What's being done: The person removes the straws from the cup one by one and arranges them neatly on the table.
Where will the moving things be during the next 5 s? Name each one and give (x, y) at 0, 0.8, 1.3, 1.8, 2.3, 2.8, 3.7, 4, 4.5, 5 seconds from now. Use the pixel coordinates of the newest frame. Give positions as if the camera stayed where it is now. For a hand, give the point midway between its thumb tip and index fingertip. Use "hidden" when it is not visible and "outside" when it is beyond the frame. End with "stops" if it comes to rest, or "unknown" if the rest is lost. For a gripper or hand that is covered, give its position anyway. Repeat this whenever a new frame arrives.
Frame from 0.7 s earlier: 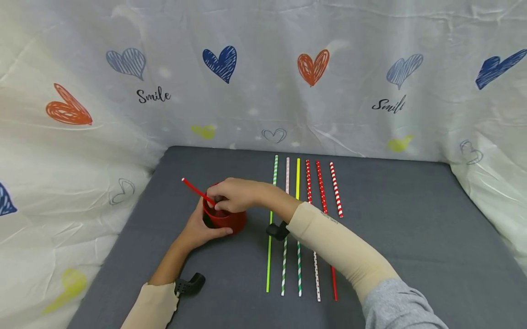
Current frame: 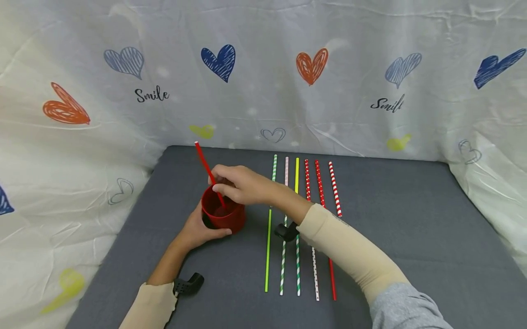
solid red straw: (212, 176) (224, 164) (242, 165) (259, 176) (280, 187) (304, 193) (335, 211) (341, 230) (348, 258) (350, 262)
right hand: (211, 188) (220, 178) (237, 181) (253, 189) (276, 192) (300, 197) (332, 205) (335, 218) (338, 243) (341, 251)

